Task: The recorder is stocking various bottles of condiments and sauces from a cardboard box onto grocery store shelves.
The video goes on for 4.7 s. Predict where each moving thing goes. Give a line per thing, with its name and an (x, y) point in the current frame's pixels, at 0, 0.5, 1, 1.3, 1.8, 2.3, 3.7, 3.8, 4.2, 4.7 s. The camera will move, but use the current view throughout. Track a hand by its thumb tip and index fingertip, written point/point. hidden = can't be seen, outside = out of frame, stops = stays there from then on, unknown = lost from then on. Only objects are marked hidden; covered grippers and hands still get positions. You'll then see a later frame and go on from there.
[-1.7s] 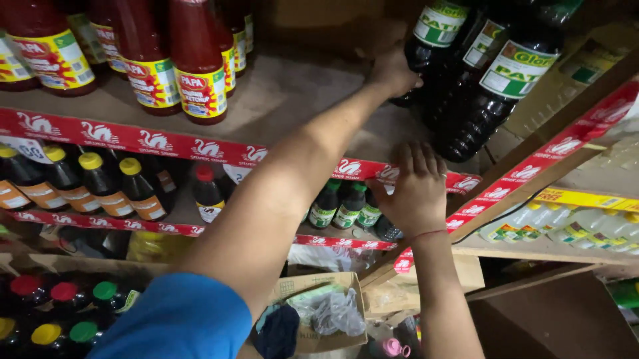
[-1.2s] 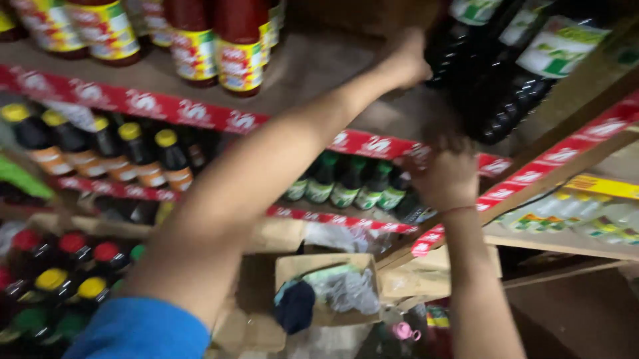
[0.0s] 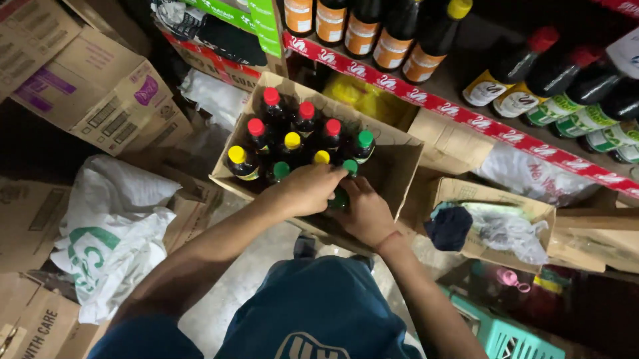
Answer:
dark patis bottle with green cap: (339, 199) (362, 211) (392, 217) (392, 234) (388, 221) (408, 232) (465, 250) (467, 246) (556, 206) outside
left hand: (330, 198)/(338, 181) (356, 199)/(365, 163) (371, 252)/(401, 204) (384, 267)/(419, 231) (390, 250)/(412, 223) (406, 253)/(436, 230) (448, 274)/(472, 225) (452, 272)/(472, 223) (613, 252)/(615, 186) outside
right hand: (333, 212)/(340, 183) (364, 214)/(374, 191) (420, 201)/(436, 184) (419, 208)/(432, 188) (461, 159)/(447, 160) (484, 216)/(485, 197) (539, 231)/(527, 227) (514, 234)/(513, 227) (477, 271)/(529, 234) outside

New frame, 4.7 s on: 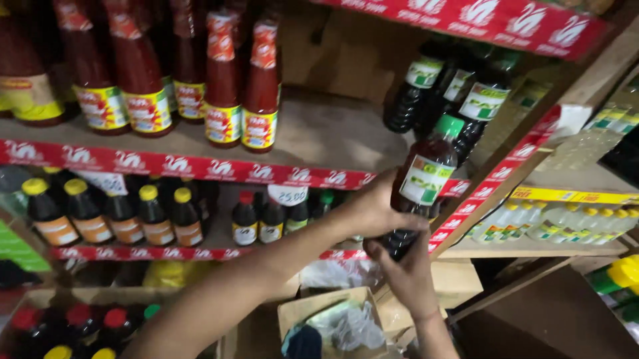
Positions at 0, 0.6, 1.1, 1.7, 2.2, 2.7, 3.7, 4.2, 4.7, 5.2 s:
dark patis bottle with green cap: (419, 189) (446, 125) (443, 112) (441, 108) (435, 101) (432, 101) (429, 96) stops
left hand: (428, 226)/(429, 183) (455, 156)/(446, 120) (448, 139)/(431, 98) (428, 159)/(413, 128) (420, 153)/(407, 127) (419, 150)/(406, 126) (415, 142)/(403, 92) (415, 147)/(403, 98) (418, 147)/(404, 96) (416, 143)/(408, 93)
right hand: (370, 245)/(400, 217) (411, 183)/(438, 153) (407, 165)/(434, 143) (420, 167)/(434, 157) (443, 165)/(485, 144) (438, 160)/(472, 156) (438, 156)/(473, 155) (436, 159)/(475, 155) (438, 157)/(478, 152) (440, 156)/(479, 151)

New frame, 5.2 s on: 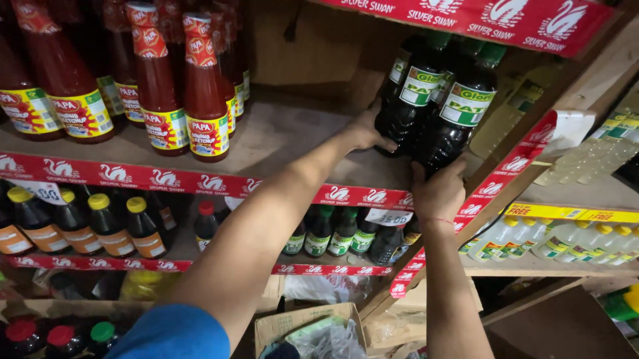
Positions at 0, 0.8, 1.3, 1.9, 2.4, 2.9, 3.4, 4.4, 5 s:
dark patis bottle with green cap: (411, 98) (383, 105) stops
dark patis bottle with green cap: hidden hidden (114, 358) (114, 358) (109, 348) (105, 352) outside (173, 343) (185, 296)
left hand: (393, 149)/(387, 95) (361, 226)/(364, 180) outside/(189, 339) outside outside outside/(112, 350) outside outside/(149, 349) (161, 348)/(150, 298)
right hand: (415, 164)/(457, 160) (401, 201)/(428, 182) (264, 311)/(243, 301) outside/(114, 335) (94, 347)/(111, 326) (125, 250)/(127, 271) (172, 287)/(168, 297) (197, 337)/(184, 344) outside/(202, 312)

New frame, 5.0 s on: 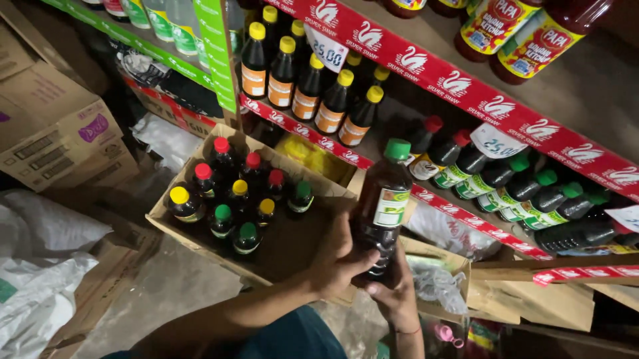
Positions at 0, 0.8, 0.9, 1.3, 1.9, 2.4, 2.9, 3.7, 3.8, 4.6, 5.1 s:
dark patis bottle with green cap: (381, 214) (391, 260) (380, 257) (388, 258) (424, 262) (439, 260) outside outside outside outside outside
left hand: (378, 256)/(365, 205) (392, 215)/(398, 199) (388, 213)/(391, 205) (375, 275)/(398, 237) (381, 289)/(419, 292) (486, 270)/(490, 244) outside outside outside outside outside
right hand: (366, 285)/(384, 233) (403, 318)/(388, 272) (383, 318)/(374, 266) (374, 262)/(411, 240) (444, 244)/(464, 244) (386, 281)/(414, 260) (572, 290)/(618, 271) outside outside outside outside

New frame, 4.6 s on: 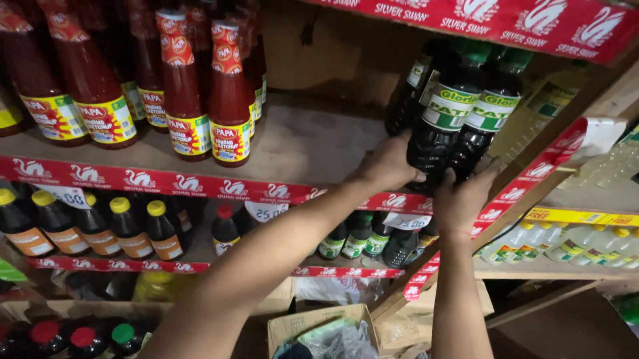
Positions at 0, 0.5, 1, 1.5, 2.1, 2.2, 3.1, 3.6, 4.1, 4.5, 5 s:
dark patis bottle with green cap: (484, 124) (490, 123) (491, 122) (486, 115) (484, 114) (484, 114) (481, 106) (478, 116) stops
dark patis bottle with green cap: (442, 122) (449, 119) (451, 116) (447, 113) (445, 110) (446, 111) (441, 103) (442, 110) stops
dark patis bottle with green cap: (132, 342) (132, 342) (132, 342) (132, 342) (132, 342) (132, 342) (132, 342) (132, 342) (132, 342) (132, 342) (139, 323)
left hand: (422, 177)/(417, 138) (429, 174)/(419, 132) (432, 170)/(411, 131) (430, 164)/(412, 131) (426, 160)/(410, 124) (427, 160)/(409, 123) (426, 152)/(407, 118) (400, 205)/(398, 162) (182, 297)/(189, 265) (68, 354)/(84, 321) outside/(84, 334)
right hand: (450, 173)/(497, 154) (452, 171)/(496, 152) (454, 165)/(491, 152) (449, 163)/(494, 139) (449, 159)/(489, 135) (449, 157)/(490, 136) (448, 152)/(484, 138) (415, 200)/(443, 177) (236, 270)/(246, 245) (152, 340)/(156, 311) (134, 323)/(143, 298)

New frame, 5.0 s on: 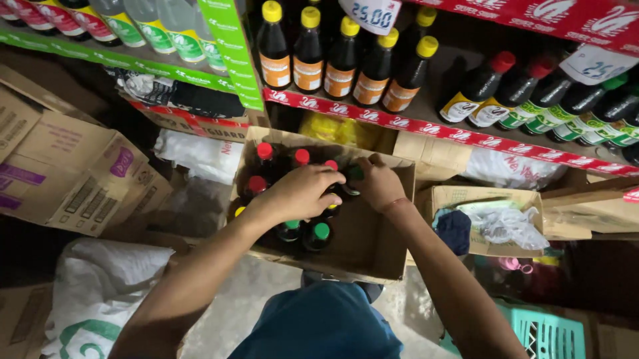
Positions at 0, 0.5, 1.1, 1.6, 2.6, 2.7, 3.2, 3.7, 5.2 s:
dark patis bottle with green cap: (352, 182) (418, 177) (421, 204) (418, 202) (483, 225) (487, 225) outside outside outside
left hand: (338, 202)/(342, 183) (377, 207)/(385, 158) (409, 223)/(431, 199) (422, 236)/(416, 183) (467, 277)/(453, 215) (470, 277)/(458, 220) (618, 270)/(625, 193) outside outside
right hand: (353, 181)/(359, 160) (421, 176)/(436, 154) (494, 137)/(511, 113) (437, 190)/(450, 155) (547, 181)/(494, 159) (561, 191)/(505, 163) (595, 243)/(622, 209) outside outside

